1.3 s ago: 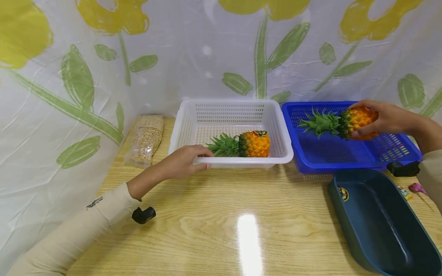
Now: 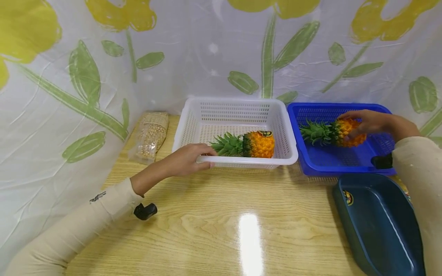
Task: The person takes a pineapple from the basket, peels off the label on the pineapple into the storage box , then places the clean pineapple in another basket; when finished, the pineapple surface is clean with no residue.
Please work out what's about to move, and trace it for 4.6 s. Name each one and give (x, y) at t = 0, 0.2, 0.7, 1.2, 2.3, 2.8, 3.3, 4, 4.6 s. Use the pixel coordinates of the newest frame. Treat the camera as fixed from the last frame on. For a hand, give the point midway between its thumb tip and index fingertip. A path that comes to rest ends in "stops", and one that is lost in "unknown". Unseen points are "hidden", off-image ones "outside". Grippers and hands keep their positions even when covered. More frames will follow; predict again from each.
left hand: (211, 162) (212, 161) (212, 161) (210, 162) (202, 162) (203, 162) (202, 159) (189, 143) (186, 141)
right hand: (333, 129) (333, 132) (335, 129) (337, 129) (335, 119) (318, 117) (289, 122) (263, 124) (250, 128)

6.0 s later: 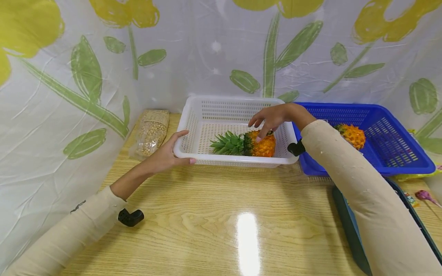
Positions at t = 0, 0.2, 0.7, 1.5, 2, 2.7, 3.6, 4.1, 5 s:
orange pineapple with green crown: (251, 144) (251, 144) (251, 144) (251, 144) (252, 144) (255, 135) (263, 127) (269, 135) (270, 173)
black and yellow sticker label: (267, 133) (267, 133) hidden hidden hidden (265, 119) (280, 114) (291, 124) (295, 166)
right hand: (246, 133) (245, 135) (246, 139) (245, 141) (245, 141) (250, 131) (259, 124) (266, 134) (269, 173)

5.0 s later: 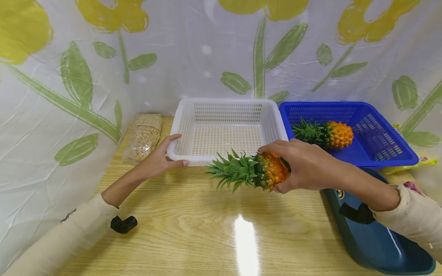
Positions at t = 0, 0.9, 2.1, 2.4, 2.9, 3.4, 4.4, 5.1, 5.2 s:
orange pineapple with green crown: (262, 171) (252, 195) stops
black and yellow sticker label: (285, 163) (275, 192) (269, 193) (269, 192) (267, 191) (268, 188) stops
left hand: (181, 147) (173, 141) (223, 180) (229, 187) (232, 198) stops
right hand: (261, 171) (254, 195) (249, 195) (248, 196) (248, 196) (248, 192) (262, 186) stops

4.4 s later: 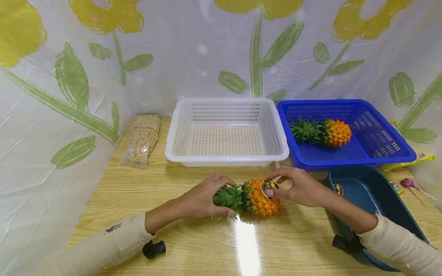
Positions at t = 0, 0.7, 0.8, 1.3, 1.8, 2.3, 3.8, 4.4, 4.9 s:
black and yellow sticker label: (269, 189) (270, 188) (270, 188) (273, 187) (282, 186) (294, 186) (346, 193) (357, 196) (355, 203)
right hand: (260, 185) (263, 186) (264, 185) (267, 186) (276, 183) (288, 182) (339, 183) (348, 187) (347, 196)

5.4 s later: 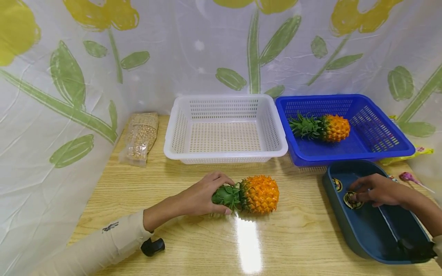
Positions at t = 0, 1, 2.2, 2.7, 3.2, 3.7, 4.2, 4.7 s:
right hand: (344, 192) (340, 176) (283, 177) (257, 181) (245, 186) (240, 191) stops

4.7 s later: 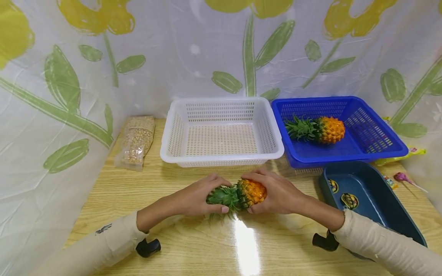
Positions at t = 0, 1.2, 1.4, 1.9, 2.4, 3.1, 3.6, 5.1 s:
orange pineapple with green crown: (242, 195) (266, 186) (274, 180) (291, 170) (307, 153) (321, 136) (332, 130) (331, 136)
left hand: (225, 196) (210, 174) (203, 163) (199, 157) (200, 162) stops
right hand: (239, 193) (261, 184) (269, 178) (285, 167) (301, 152) (313, 136) (326, 127) (327, 131)

